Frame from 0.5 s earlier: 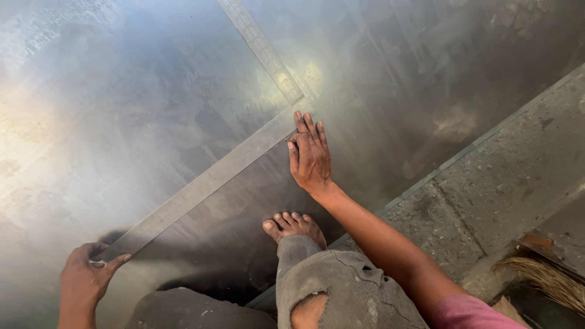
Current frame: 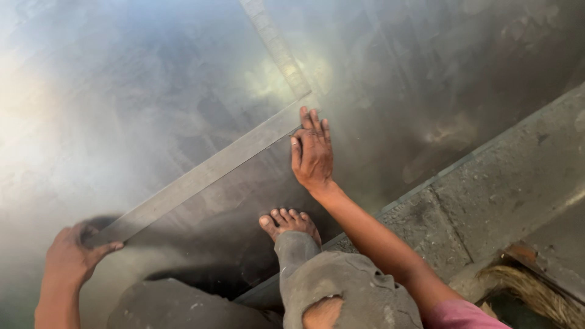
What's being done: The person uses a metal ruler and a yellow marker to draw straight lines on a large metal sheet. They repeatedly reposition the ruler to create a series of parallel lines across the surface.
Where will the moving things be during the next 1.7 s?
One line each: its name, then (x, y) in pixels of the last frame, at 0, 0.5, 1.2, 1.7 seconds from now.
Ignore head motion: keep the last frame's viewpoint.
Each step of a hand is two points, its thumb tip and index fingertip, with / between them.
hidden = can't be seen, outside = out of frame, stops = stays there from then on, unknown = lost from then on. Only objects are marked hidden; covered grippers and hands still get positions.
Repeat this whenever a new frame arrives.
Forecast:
L-shaped metal ruler: (218, 165) (229, 146) (223, 154) (224, 151)
yellow marker: hidden (183, 204) (189, 194) (193, 196)
left hand: (121, 245)/(92, 229) (126, 232)/(97, 220) (136, 230)/(109, 216) (137, 229)/(109, 216)
right hand: (296, 136)/(297, 137) (191, 205)/(185, 201) (194, 195)/(194, 193) (193, 201)/(189, 196)

